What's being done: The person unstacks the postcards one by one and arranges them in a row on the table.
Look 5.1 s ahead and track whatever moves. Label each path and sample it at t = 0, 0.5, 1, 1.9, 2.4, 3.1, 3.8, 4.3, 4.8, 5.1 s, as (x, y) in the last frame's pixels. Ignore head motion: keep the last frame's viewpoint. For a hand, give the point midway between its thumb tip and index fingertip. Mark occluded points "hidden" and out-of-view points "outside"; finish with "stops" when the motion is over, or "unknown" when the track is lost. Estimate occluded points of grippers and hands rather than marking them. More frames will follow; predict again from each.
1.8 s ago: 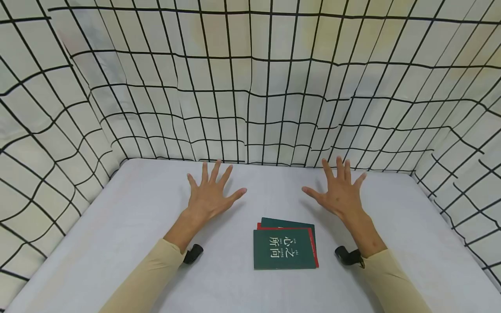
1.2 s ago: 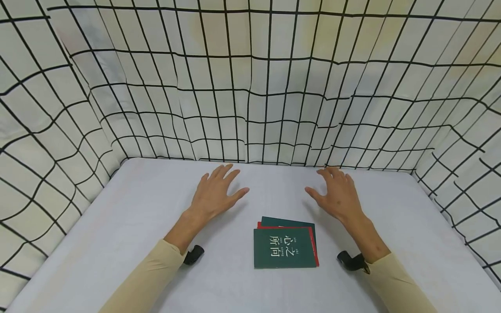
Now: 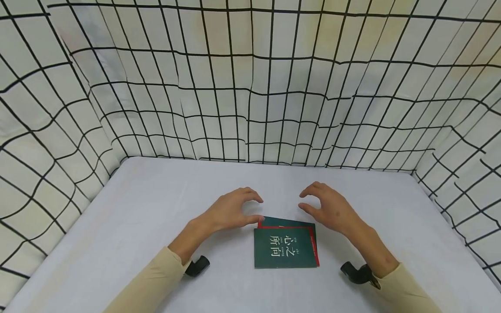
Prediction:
green postcard with large white characters: (284, 248) (284, 248) (284, 248) (283, 248) (283, 246) (281, 240) (281, 228) (278, 221) (275, 214) (271, 212)
left hand: (253, 211) (256, 221) (257, 233) (260, 246) (259, 245) (259, 239) (256, 227) (253, 221) (249, 217) (246, 215)
right hand: (291, 202) (286, 217) (282, 237) (280, 252) (281, 249) (280, 243) (278, 233) (277, 226) (277, 218) (277, 216)

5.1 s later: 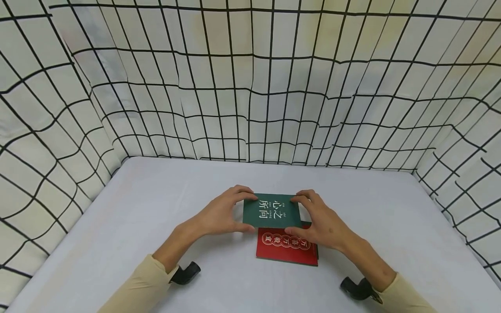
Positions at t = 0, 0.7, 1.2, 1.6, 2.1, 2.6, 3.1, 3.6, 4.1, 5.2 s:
green postcard with large white characters: (272, 211) (266, 209) (262, 204) (261, 201) (256, 196) (254, 193) (245, 191) (238, 189) (230, 188) (212, 185)
left hand: (247, 214) (241, 212) (237, 209) (234, 206) (228, 199) (221, 194) (213, 195) (207, 194) (199, 194) (181, 191)
right hand: (278, 215) (273, 213) (271, 203) (269, 198) (267, 195) (265, 192) (257, 191) (250, 191) (242, 191) (228, 188)

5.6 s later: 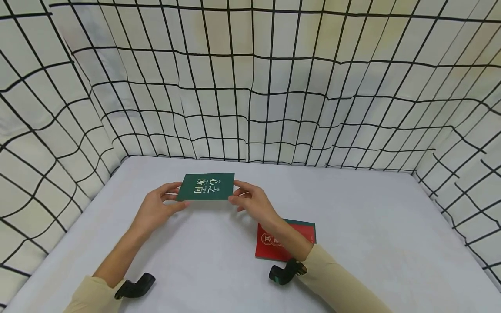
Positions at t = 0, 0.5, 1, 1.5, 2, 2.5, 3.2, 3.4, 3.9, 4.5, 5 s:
green postcard with large white characters: (206, 186) (198, 183) (192, 181) (185, 181) (178, 182) (170, 184) (162, 186) stops
left hand: (178, 192) (172, 186) (165, 185) (158, 187) (152, 188) (144, 189) (135, 191) (134, 192) (133, 192) (134, 194) (145, 190)
right hand: (222, 188) (214, 186) (206, 188) (197, 192) (190, 191) (180, 196) (171, 200) (169, 200) (166, 202) (170, 204) (185, 203)

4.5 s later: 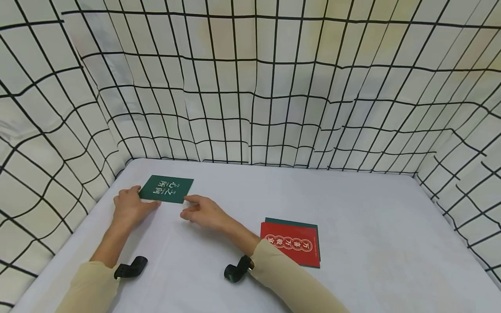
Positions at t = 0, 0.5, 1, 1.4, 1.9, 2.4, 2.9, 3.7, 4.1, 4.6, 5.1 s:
left hand: (139, 196) (149, 192) (175, 183) (194, 189) (210, 194) (220, 200) (233, 210) (245, 220) (252, 224) (256, 231) (261, 237)
right hand: (174, 205) (189, 204) (205, 201) (226, 197) (245, 196) (252, 199) (261, 203) (276, 213) (276, 222) (276, 238) (276, 249)

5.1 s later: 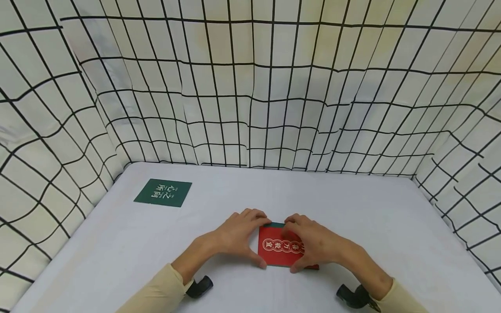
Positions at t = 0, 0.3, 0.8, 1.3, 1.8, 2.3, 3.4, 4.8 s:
red postcard with circled characters: (287, 247) (287, 244) (286, 241) (282, 234) (279, 227) (277, 223) (267, 204) (247, 191)
left hand: (259, 241) (258, 241) (258, 239) (255, 231) (258, 224) (255, 221) (246, 205) (219, 194)
right hand: (274, 252) (275, 249) (274, 247) (271, 240) (268, 232) (268, 228) (278, 198) (260, 191)

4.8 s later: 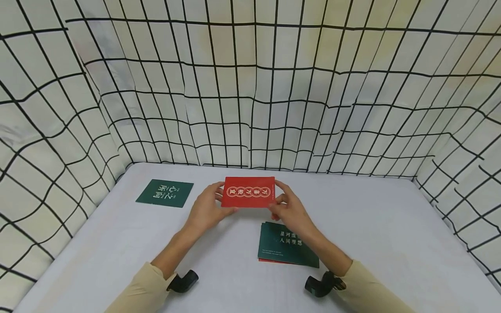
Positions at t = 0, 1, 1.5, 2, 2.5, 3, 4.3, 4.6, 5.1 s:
red postcard with circled characters: (249, 192) (237, 192) (230, 190) (226, 192) (222, 194) (217, 197) stops
left hand: (220, 195) (210, 196) (205, 195) (200, 196) (195, 198) (191, 202) (189, 202) (189, 202) (194, 200)
right hand: (262, 192) (250, 196) (244, 196) (237, 199) (232, 201) (227, 205) stops

